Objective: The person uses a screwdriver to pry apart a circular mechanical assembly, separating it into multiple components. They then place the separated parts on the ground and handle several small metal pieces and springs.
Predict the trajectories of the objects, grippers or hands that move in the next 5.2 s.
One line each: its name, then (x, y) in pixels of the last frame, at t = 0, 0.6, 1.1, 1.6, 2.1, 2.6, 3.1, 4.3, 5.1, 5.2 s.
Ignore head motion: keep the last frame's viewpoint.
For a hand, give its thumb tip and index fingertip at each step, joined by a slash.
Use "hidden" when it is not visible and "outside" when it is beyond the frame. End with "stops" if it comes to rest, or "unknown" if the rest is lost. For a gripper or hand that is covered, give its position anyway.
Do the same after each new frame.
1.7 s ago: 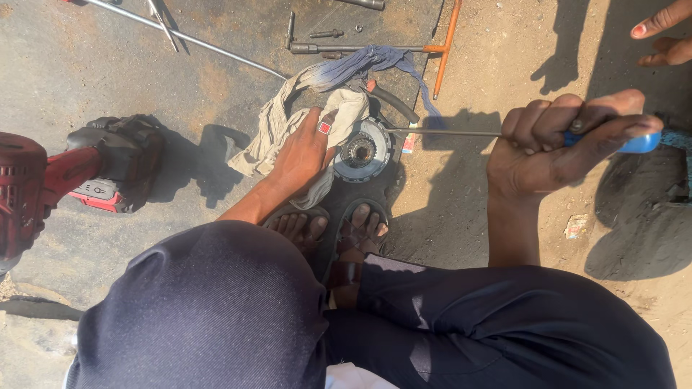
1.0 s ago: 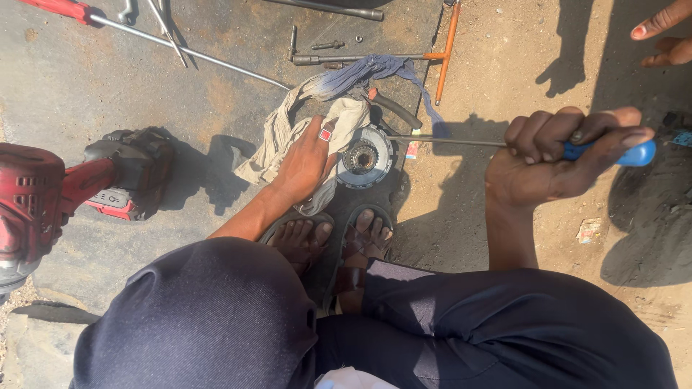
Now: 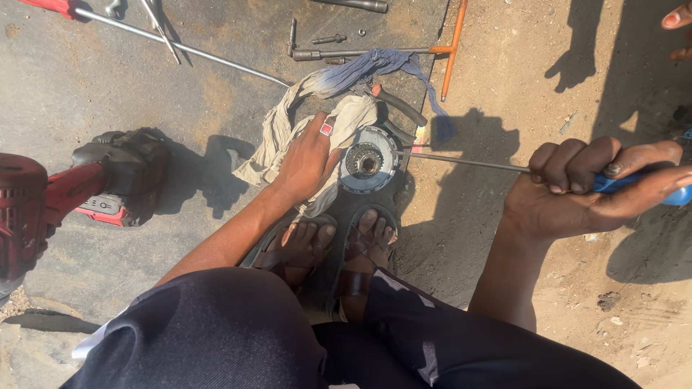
blue-handled screwdriver: (541, 171) (542, 152) (510, 116) (537, 197) (537, 191) (547, 154) (513, 128) (512, 217) (534, 111) (503, 116)
left hand: (339, 153)/(326, 131) (337, 154)/(328, 126) (333, 153)/(322, 121) (335, 155)/(318, 132) (333, 157)/(318, 127) (331, 158)/(314, 124) (328, 156)/(317, 124) (354, 130)/(335, 124) (346, 133)/(339, 111) (345, 135)/(334, 122)
right hand: (670, 193)/(609, 181) (667, 149)/(619, 132) (637, 75)/(586, 83) (646, 232)/(618, 206) (638, 220)/(614, 195) (661, 156)/(650, 125) (636, 98)/(593, 94) (601, 260)/(573, 233) (669, 71)/(611, 86) (626, 73)/(579, 87)

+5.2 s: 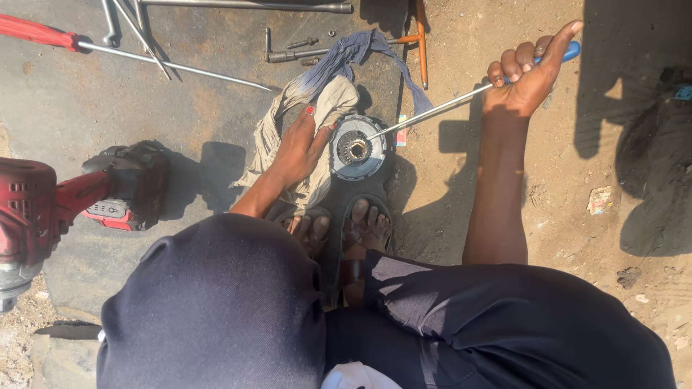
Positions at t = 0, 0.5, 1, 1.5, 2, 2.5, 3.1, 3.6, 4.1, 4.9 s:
blue-handled screwdriver: (480, 91) (519, 152) (491, 139) (498, 143) (505, 106) (514, 53) (507, 94) (481, 101) (503, 130) (509, 99)
left hand: (333, 127)/(322, 117) (328, 148)/(318, 138) (338, 137)/(322, 124) (337, 144)/(318, 117) (336, 144)/(318, 117) (335, 150)/(320, 123) stops
right hand: (588, 32)/(548, 52) (635, 172)/(580, 159) (604, 150)/(550, 139) (618, 167)/(561, 145) (632, 93)/(569, 89) outside/(577, 26) (630, 80)/(563, 79) (629, 88)/(546, 85) (630, 163)/(561, 139) (644, 98)/(564, 94)

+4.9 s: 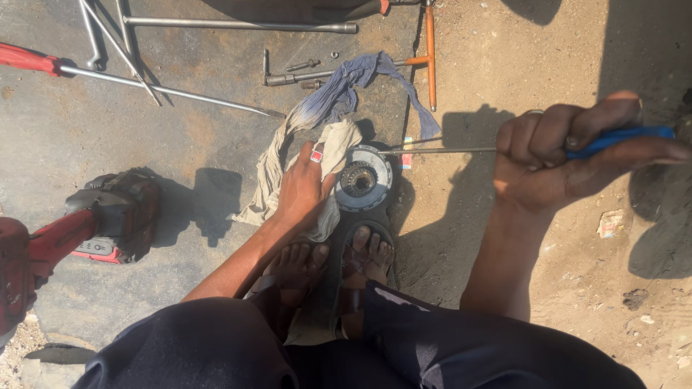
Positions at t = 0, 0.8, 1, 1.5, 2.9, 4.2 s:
blue-handled screwdriver: (521, 149) (491, 62) (531, 142) (510, 170) (489, 63) (506, 201)
round metal clutch assembly: (361, 179) (360, 175) (365, 169) (368, 169) (370, 163) (373, 178)
left hand: (333, 175)/(322, 148) (333, 168)/(316, 147) (335, 180)/(316, 165) (340, 167)/(321, 170) (340, 173)/(323, 149) (347, 164)/(333, 148)
right hand: (670, 167)/(580, 149) outside/(559, 11) (691, 152)/(600, 138) (653, 209)/(569, 183) outside/(551, 38) (649, 270)/(554, 216)

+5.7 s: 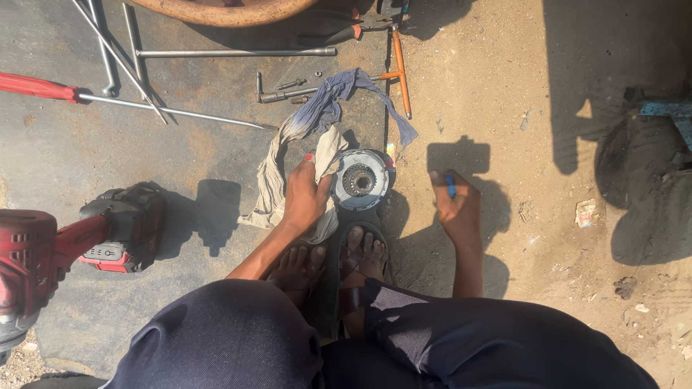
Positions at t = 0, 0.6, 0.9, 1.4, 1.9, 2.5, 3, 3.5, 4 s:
blue-handled screwdriver: (451, 190) (397, 186) (426, 153) (492, 179) (465, 199) (447, 181) (439, 68) (486, 109) (474, 168)
beige and blue rag: (307, 153) (297, 167) (304, 154) (298, 161) (302, 155) stops
left hand: (328, 177)/(318, 166) (308, 184)/(297, 185) (334, 165)/(324, 157) (331, 182)/(318, 164) (325, 175)/(324, 161) (332, 173)/(323, 162) (328, 175)/(323, 154) stops
right hand: (435, 174)/(435, 194) (376, 169)/(383, 160) (407, 128)/(402, 118) (618, 213)/(535, 174) (578, 270)/(511, 214) (550, 208)/(481, 203) outside/(482, 38) (617, 74)/(533, 105) (579, 175)/(505, 175)

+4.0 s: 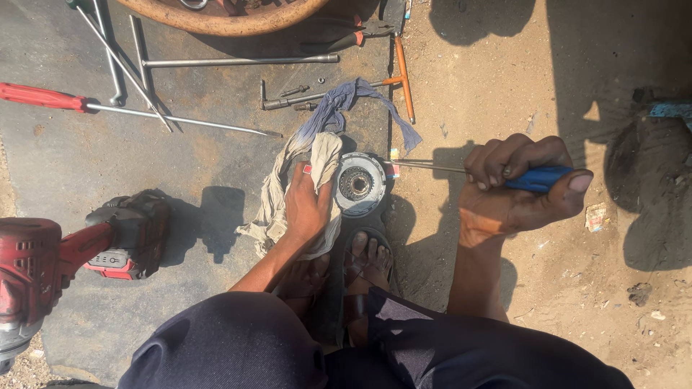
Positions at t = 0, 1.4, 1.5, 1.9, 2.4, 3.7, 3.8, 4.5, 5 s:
blue-handled screwdriver: (478, 173) (479, 184) (473, 183) (468, 179) (487, 139) (512, 203) (512, 201) (461, 206) (488, 115)
beige and blue rag: (305, 162) (302, 163) (298, 168) (211, 292) (268, 204) stops
left hand: (326, 182)/(324, 163) (325, 179)/(321, 167) (315, 182)/(308, 173) (216, 300)/(193, 297) (297, 202)/(290, 193) (332, 195)/(316, 189) (331, 194)/(312, 183) (343, 180)/(337, 153) (340, 181)/(336, 152)
right hand: (587, 178)/(510, 179) (606, 216)/(519, 196) (591, 217)/(514, 192) (567, 213)/(500, 188) (630, 129)/(530, 136) (639, 240)/(561, 211) (650, 255)/(562, 219) (569, 261)/(496, 219) (630, 71)/(548, 87)

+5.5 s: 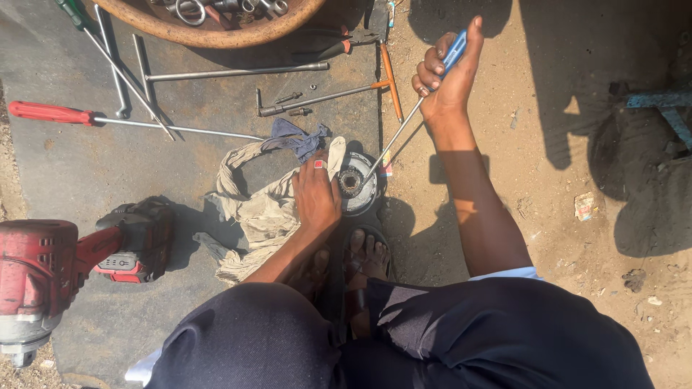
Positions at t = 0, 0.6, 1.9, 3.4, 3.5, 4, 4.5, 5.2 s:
blue-handled screwdriver: (417, 106) (470, 114) (451, 116) (480, 177) (475, 180) (455, 214) (385, 187) (384, 166)
beige and blue rag: (272, 203) (272, 195) (275, 198) (276, 178) (272, 177) (278, 180) (283, 193) (282, 181)
round metal clutch assembly: (350, 183) (353, 177) (353, 174) (353, 184) (354, 185) (379, 185) (349, 183) (343, 191)
left hand: (334, 181)/(325, 152) (334, 177)/(325, 149) (336, 175)/(326, 150) (351, 175)/(347, 162) (351, 173)/(346, 158) (332, 172)/(337, 155) (292, 158)/(306, 153) (282, 160)/(294, 155)
right hand: (499, 14)/(457, 54) (589, 89)/(516, 96) (550, 94)/(483, 106) (592, 181)/(526, 171) (584, 194)/(520, 178) (457, 161)/(452, 174) (387, 145)/(382, 134) (351, 144)/(345, 130)

